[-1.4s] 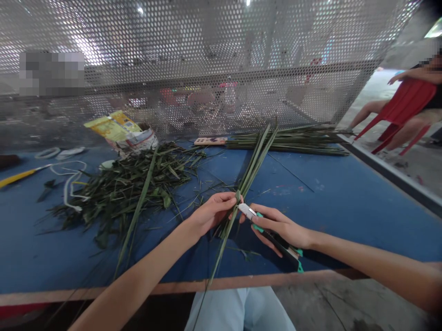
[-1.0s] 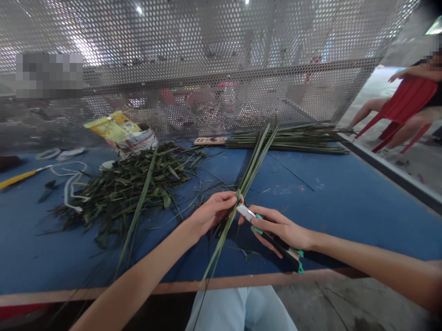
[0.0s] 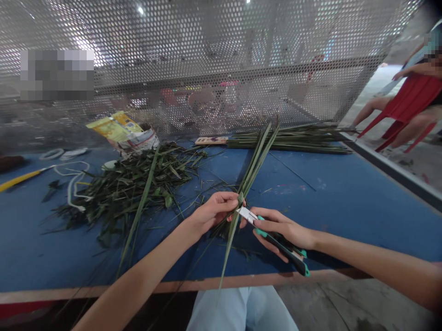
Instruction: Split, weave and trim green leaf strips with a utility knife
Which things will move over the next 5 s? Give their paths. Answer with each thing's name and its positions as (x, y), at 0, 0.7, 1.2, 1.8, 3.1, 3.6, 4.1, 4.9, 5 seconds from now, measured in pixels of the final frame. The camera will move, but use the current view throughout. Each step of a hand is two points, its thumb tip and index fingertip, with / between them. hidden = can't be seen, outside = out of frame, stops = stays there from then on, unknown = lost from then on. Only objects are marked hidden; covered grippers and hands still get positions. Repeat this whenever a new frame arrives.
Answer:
black and teal utility knife: (273, 238) (272, 239) (273, 243) (272, 246) (278, 268) (285, 239) (272, 225) stops
woven green leaf strip piece: (238, 208) (237, 208) (238, 207) (238, 205) (238, 204) (237, 202) (238, 201) stops
left hand: (240, 202)/(244, 207) (242, 203)/(245, 206) (240, 202)/(244, 204) (240, 199)/(243, 202) (239, 197)/(242, 199) (237, 193)/(237, 198) (238, 194)/(236, 200) (238, 195)/(236, 194) (238, 195)/(236, 195)
right hand: (254, 222)/(241, 223) (253, 221)/(240, 223) (252, 227)/(238, 228) (251, 231)/(237, 232) (257, 267)/(242, 278) (261, 224)/(254, 239) (255, 208)/(251, 218) (254, 208)/(247, 213) (254, 208)/(248, 213)

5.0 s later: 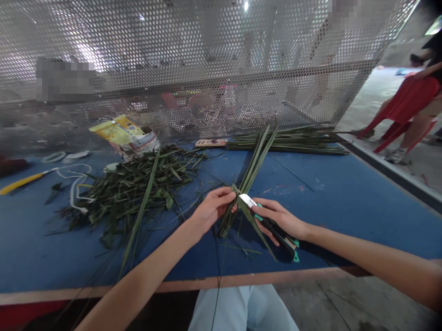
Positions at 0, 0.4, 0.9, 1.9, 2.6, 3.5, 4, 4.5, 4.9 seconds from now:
black and teal utility knife: (269, 223) (268, 223) (268, 224) (269, 227) (269, 229) (266, 237) (272, 269) (284, 195) (275, 199)
left hand: (238, 195)/(236, 195) (237, 195)/(236, 195) (238, 196)/(238, 194) (239, 199)/(241, 197) (241, 200)/(243, 201) (241, 199)/(243, 199) (236, 193)/(238, 195) (233, 191)/(235, 195) (242, 202)/(237, 202)
right hand: (253, 207)/(247, 212) (253, 207)/(246, 211) (252, 207)/(246, 212) (254, 211)/(242, 211) (252, 213)/(240, 215) (251, 224)/(240, 231) (255, 266)/(248, 282) (267, 177)/(259, 186) (255, 206)/(255, 212)

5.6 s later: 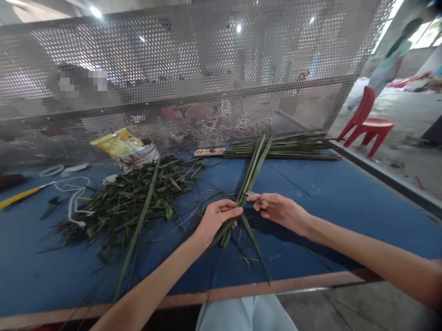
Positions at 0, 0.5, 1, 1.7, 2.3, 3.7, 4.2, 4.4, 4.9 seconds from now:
woven green leaf strip piece: (242, 213) (240, 210) (239, 208) (250, 224) (247, 219) (244, 216) (246, 217) (246, 220) (248, 222)
left hand: (243, 209)/(238, 209) (242, 208)/(237, 209) (240, 205)/(236, 207) (252, 227)/(251, 224) (247, 218)/(250, 214) (245, 213)/(244, 209) (248, 217)/(246, 213) (250, 220)/(247, 215) (252, 226)/(249, 220)
right hand: (262, 198)/(264, 209) (258, 202)/(251, 197) (258, 200)/(259, 210) (259, 200)/(254, 205) (249, 222)/(253, 229) (258, 199)/(260, 212) (255, 202)/(256, 215) (253, 206)/(253, 209) (254, 209)/(253, 213)

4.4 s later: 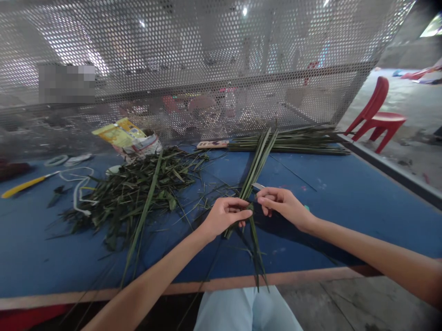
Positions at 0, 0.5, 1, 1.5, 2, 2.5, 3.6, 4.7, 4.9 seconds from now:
woven green leaf strip piece: (251, 212) (252, 215) (251, 214) (249, 212) (250, 212) (240, 195) (231, 187) (231, 182) (236, 183)
left hand: (254, 213)/(251, 208) (256, 219)/(253, 213) (256, 215)/(254, 210) (252, 208)/(250, 204) (254, 209)/(252, 208) (238, 192)/(238, 190) (228, 183)/(225, 182) (230, 185)/(236, 187) (241, 194)/(246, 201)
right hand: (258, 199)/(257, 202) (259, 202)/(258, 206) (261, 219)/(251, 217) (263, 226)/(247, 224) (262, 234)/(245, 234) (259, 207)/(255, 217) (246, 242)/(256, 246) stops

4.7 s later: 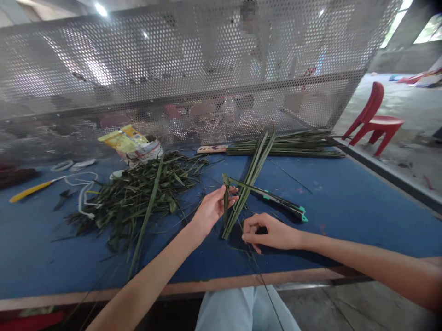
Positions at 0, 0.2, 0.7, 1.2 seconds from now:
woven green leaf strip piece: (229, 185) (234, 185) (229, 191) (225, 172)
left hand: (228, 188)/(234, 189) (238, 196)/(243, 203) (234, 191)/(236, 189) (224, 168)/(225, 174)
right hand: (243, 242)/(253, 244) (244, 241)/(254, 244) (244, 256)/(251, 256) (282, 166)/(290, 191)

